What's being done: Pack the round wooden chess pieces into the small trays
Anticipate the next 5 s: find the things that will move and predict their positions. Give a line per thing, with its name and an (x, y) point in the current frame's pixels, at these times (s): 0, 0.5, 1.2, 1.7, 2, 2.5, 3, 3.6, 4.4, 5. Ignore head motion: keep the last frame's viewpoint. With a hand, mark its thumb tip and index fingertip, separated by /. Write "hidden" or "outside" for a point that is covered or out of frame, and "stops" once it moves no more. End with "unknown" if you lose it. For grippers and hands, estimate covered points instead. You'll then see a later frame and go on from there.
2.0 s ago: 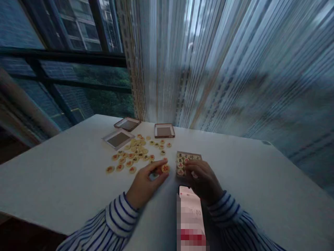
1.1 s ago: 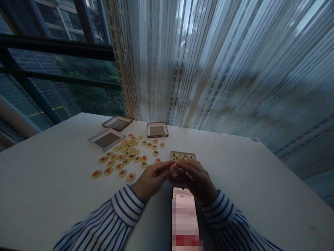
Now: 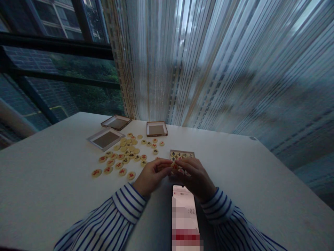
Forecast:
round wooden chess piece with red character: (175, 167) (183, 156) (176, 158) stops
left hand: (175, 169)/(174, 165) (163, 158)/(162, 154) (161, 158)/(161, 153) (160, 157)/(160, 153) (155, 152)/(155, 150) (153, 155)/(154, 150) (157, 160)/(158, 153) stops
right hand: (175, 171)/(174, 164) (183, 158)/(182, 153) (175, 160)/(173, 156) (175, 158)/(173, 155) (176, 158)/(173, 156) (179, 153)/(175, 152) (177, 149)/(174, 148) (175, 158)/(171, 156) (177, 157)/(171, 153) (178, 155)/(172, 150)

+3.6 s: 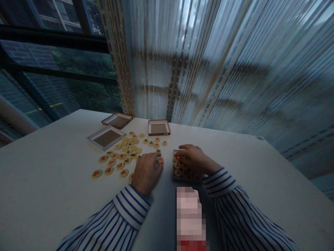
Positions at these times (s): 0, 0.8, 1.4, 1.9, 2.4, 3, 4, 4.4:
round wooden chess piece with red character: (161, 160) (161, 160) (161, 159) (168, 158) (171, 156) (171, 154) (181, 149) (178, 152)
left hand: (160, 162)/(161, 155) (161, 161)/(161, 155) (161, 161)/(161, 155) (169, 161)/(167, 153) (170, 162)/(170, 153) (171, 156)/(169, 152) (166, 153)/(166, 153) (167, 153)/(166, 153)
right hand: (178, 159)/(174, 156) (180, 157)/(174, 154) (182, 155)/(176, 150) (177, 153)/(171, 153) (173, 155)/(169, 155) (173, 158)/(169, 153) (182, 152)/(179, 147) (180, 153)/(177, 150)

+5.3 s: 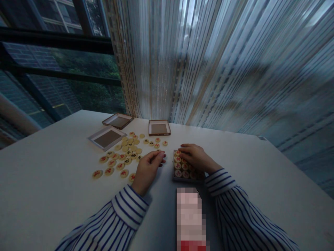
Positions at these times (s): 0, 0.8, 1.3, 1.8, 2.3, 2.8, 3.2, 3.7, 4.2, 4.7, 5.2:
left hand: (166, 153)/(166, 155) (166, 152)/(166, 155) (165, 152)/(166, 155) (165, 152)/(165, 155) (165, 152)/(166, 155) (166, 157)/(166, 159) (174, 176)/(176, 165) (173, 178)/(177, 167) (172, 181)/(174, 179) (165, 196)/(167, 198) (153, 183)/(157, 173)
right hand: (179, 154)/(177, 151) (181, 153)/(179, 150) (180, 154)/(178, 153) (181, 153)/(180, 153) (181, 156)/(180, 155) (195, 144)/(192, 146) (206, 175)/(202, 163) (204, 179)/(199, 166) (208, 174)/(206, 165) (208, 173)/(205, 167) (204, 171)/(201, 165)

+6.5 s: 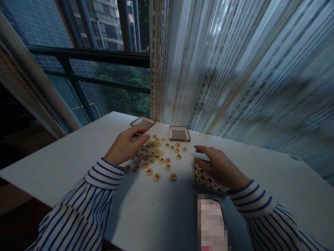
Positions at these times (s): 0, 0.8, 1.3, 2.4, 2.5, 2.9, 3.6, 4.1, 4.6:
round wooden chess piece with red character: (185, 149) (185, 149) (185, 149) (209, 141) (207, 143) (217, 144) (214, 143) (212, 147) (209, 161)
left hand: (150, 135)/(149, 130) (160, 140)/(156, 129) (169, 155)/(168, 144) (172, 151)/(173, 147) (179, 147)/(181, 148) (219, 140)/(217, 148) (215, 141)/(212, 140) (213, 144)/(210, 145) (206, 147)/(201, 146)
right hand: (197, 159)/(193, 148) (188, 151)/(189, 132) (185, 149)/(183, 142) (204, 143)/(204, 139) (204, 146)/(205, 140) (211, 146)/(211, 141) (215, 149)/(212, 140) (214, 151)/(208, 146) (212, 163)/(208, 160)

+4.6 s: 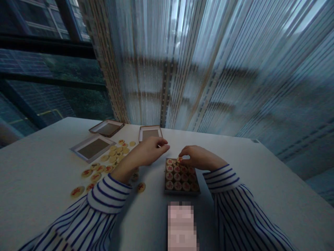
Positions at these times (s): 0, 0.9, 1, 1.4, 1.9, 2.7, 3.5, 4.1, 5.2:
round wooden chess piece with red character: (148, 154) (148, 154) (148, 154) (148, 154) (148, 154) (148, 154) (148, 154) (148, 155) (159, 144)
left hand: (170, 146)/(169, 145) (167, 155)/(165, 152) (167, 155)/(165, 151) (167, 157)/(164, 152) (166, 156)/(164, 151) (143, 145)/(143, 147) (141, 150)/(144, 146) (146, 154)/(150, 155) (161, 147)/(164, 141)
right hand: (182, 162)/(179, 158) (181, 162)/(178, 159) (183, 161)/(179, 159) (181, 161)/(177, 161) (180, 162)/(177, 161) (182, 152)/(180, 153) (180, 149)/(178, 147) (180, 150)/(178, 148) (176, 150)/(172, 148)

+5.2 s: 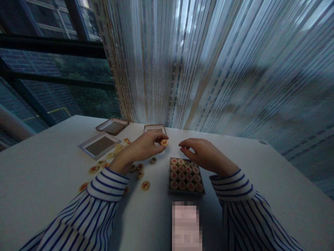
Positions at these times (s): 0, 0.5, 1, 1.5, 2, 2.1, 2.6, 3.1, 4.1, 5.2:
round wooden chess piece with red character: (164, 143) (174, 144) (178, 141) (178, 143) (188, 149) (191, 152) (196, 162) stops
left hand: (167, 146)/(170, 141) (174, 149)/(174, 139) (177, 145)/(177, 136) (176, 145)/(175, 137) (176, 146)/(175, 137) (176, 147)/(175, 140) (176, 149)/(176, 145) (176, 150)/(175, 146) (175, 151)/(175, 146) (169, 142)/(167, 146)
right hand: (182, 149)/(178, 147) (177, 149)/(175, 146) (178, 148)/(178, 141) (180, 150)/(177, 141) (187, 152)/(185, 146) (191, 154)/(189, 150) (197, 164)/(195, 160) (196, 165)/(194, 161) (196, 163)/(192, 162) (199, 142)/(198, 145)

